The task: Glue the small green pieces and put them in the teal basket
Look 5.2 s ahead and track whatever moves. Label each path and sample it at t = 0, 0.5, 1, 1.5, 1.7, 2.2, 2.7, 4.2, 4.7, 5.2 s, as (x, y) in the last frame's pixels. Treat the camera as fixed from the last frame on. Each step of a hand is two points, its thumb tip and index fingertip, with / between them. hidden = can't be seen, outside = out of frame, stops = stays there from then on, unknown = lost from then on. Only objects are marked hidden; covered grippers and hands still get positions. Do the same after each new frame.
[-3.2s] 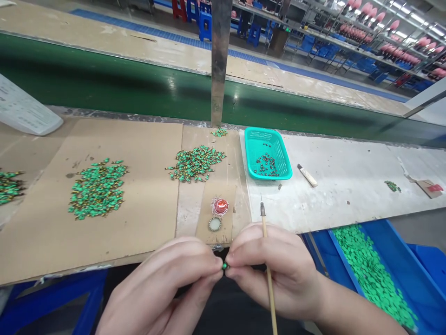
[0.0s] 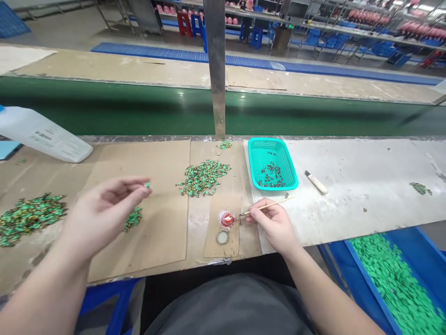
thin wooden glue applicator: (267, 206) (262, 210) (271, 229) (274, 239) (274, 239) (277, 237) (278, 237) (320, 185) (269, 165) (291, 182)
small green piece: (148, 185) (208, 241) (215, 256) (217, 267) (218, 266) (218, 270) (218, 273) (204, 255) (211, 255) (219, 255)
left hand: (158, 187)/(148, 188) (211, 239)/(211, 250) (219, 254)/(214, 264) (221, 269)/(218, 275) (222, 266)/(218, 273) (223, 268)/(218, 278) (222, 272)/(218, 283) (206, 252)/(200, 263) unknown
right hand: (249, 207)/(250, 214) (243, 214)/(247, 215) (250, 241)/(256, 238) (245, 260)/(249, 253) (243, 260)/(246, 255) (241, 260)/(245, 261) (240, 260)/(247, 261) (293, 170)/(280, 181) (257, 169)/(257, 162) (267, 179)/(263, 181)

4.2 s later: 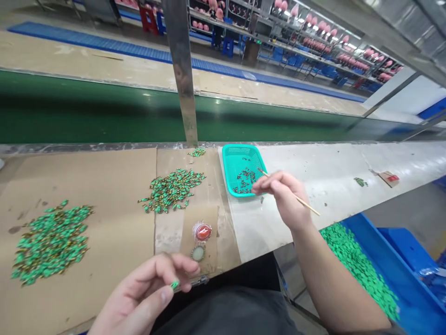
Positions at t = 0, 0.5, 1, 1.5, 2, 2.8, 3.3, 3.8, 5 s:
thin wooden glue applicator: (289, 191) (244, 172) (264, 189) (264, 259) (256, 278) (252, 290) (261, 288) (262, 303) (253, 310)
small green piece: (174, 285) (183, 283) (192, 281) (202, 279) (205, 291) (203, 301) (204, 303) (206, 310) (205, 314)
tiny bronze cap: hidden hidden hidden (222, 264) (210, 290) (206, 301) (210, 300) (210, 309) (210, 313)
right hand: (264, 178)/(254, 189) (233, 177)/(233, 169) (242, 188)/(239, 190) (222, 264)/(223, 270) (209, 289)/(212, 298) (206, 301)/(205, 314) (208, 302)/(213, 306) (211, 312)/(210, 321) (213, 314)/(210, 329)

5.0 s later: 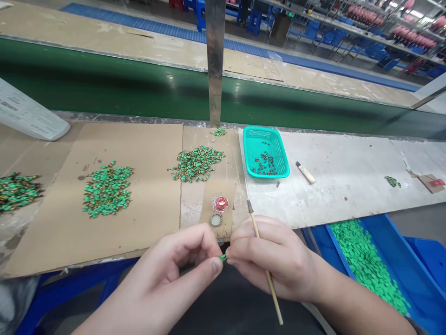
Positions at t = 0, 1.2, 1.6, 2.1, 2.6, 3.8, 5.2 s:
thin wooden glue applicator: (265, 262) (280, 249) (290, 225) (283, 215) (258, 188) (260, 206) (268, 206)
small green piece: (223, 258) (189, 171) hidden hidden hidden hidden hidden
small green piece: hidden hidden hidden hidden (140, 168) (207, 231) (209, 240)
left hand: (221, 249)/(208, 272) (194, 171)/(189, 165) (136, 164)/(128, 158) (125, 161)/(116, 159) (150, 164)/(142, 169) (211, 224)/(204, 238) (213, 236)/(206, 248)
right hand: (230, 258)/(227, 268) (253, 234)/(250, 246) (278, 212)/(257, 217) (259, 198)/(248, 200) (243, 191)/(245, 198) (235, 222)/(243, 218) (231, 227)/(237, 226)

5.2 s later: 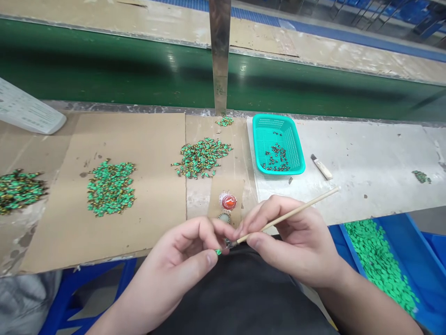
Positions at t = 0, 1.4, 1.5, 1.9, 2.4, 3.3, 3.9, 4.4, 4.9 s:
thin wooden glue applicator: (287, 216) (290, 222) (292, 221) (292, 222) (292, 220) (347, 170) (269, 149) (290, 170) (291, 224)
small green piece: (218, 251) (221, 251) (220, 252) (222, 251) (221, 253) (210, 226) (216, 223) (221, 220) (244, 226)
left hand: (223, 249)/(216, 260) (228, 249)/(218, 261) (227, 249)/(216, 261) (229, 250)/(218, 260) (226, 252)/(217, 260) (210, 223)/(205, 236) unknown
right hand: (243, 239)/(250, 239) (241, 249)/(252, 250) (243, 247)/(255, 248) (240, 249)/(251, 249) (244, 245)/(255, 246) (312, 151)/(296, 160) (256, 154)/(257, 146) (264, 163)/(265, 170) (252, 221)/(261, 230)

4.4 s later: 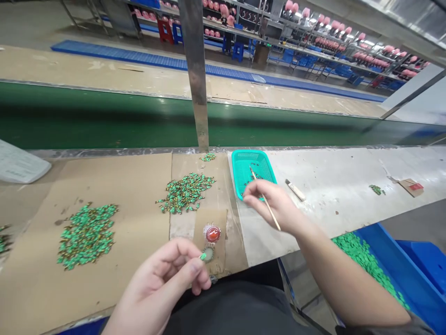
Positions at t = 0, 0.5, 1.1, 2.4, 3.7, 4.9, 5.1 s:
thin wooden glue applicator: (265, 198) (261, 250) (261, 261) (254, 269) (259, 278) (262, 282) (261, 285)
small green piece: (203, 256) (224, 258) (225, 260) (221, 260) (219, 275) (221, 280) (220, 284)
tiny bronze cap: hidden (231, 252) (228, 256) (224, 259) (222, 276) (223, 281) (223, 283)
left hand: (206, 252)/(195, 271) (228, 258)/(218, 273) (222, 259)/(221, 277) (213, 260)/(218, 279) (211, 274)/(208, 296) (206, 283)/(229, 295) (206, 286)/(228, 298)
right hand: (242, 195)/(244, 201) (229, 252)/(237, 260) (229, 258)/(232, 269) (228, 259)/(228, 273) (224, 279)/(222, 288) (224, 282)/(221, 293) (222, 284)/(220, 294)

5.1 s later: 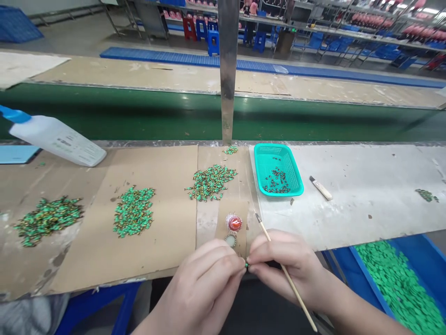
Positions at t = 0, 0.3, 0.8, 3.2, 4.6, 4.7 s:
thin wooden glue applicator: (286, 273) (284, 271) (283, 268) (295, 230) (273, 218) (276, 224)
small green piece: hidden hidden hidden (204, 238) (216, 242) (220, 246)
left hand: (232, 265)/(254, 279) (233, 265)/(253, 279) (232, 259)/(249, 273) (205, 240)/(204, 243) (224, 240)/(214, 252) (228, 242)/(216, 256)
right hand: (247, 266)/(246, 274) (246, 268)/(247, 275) (247, 261)/(246, 268) (268, 229)/(261, 226) (251, 224)/(256, 225) (255, 231)/(260, 233)

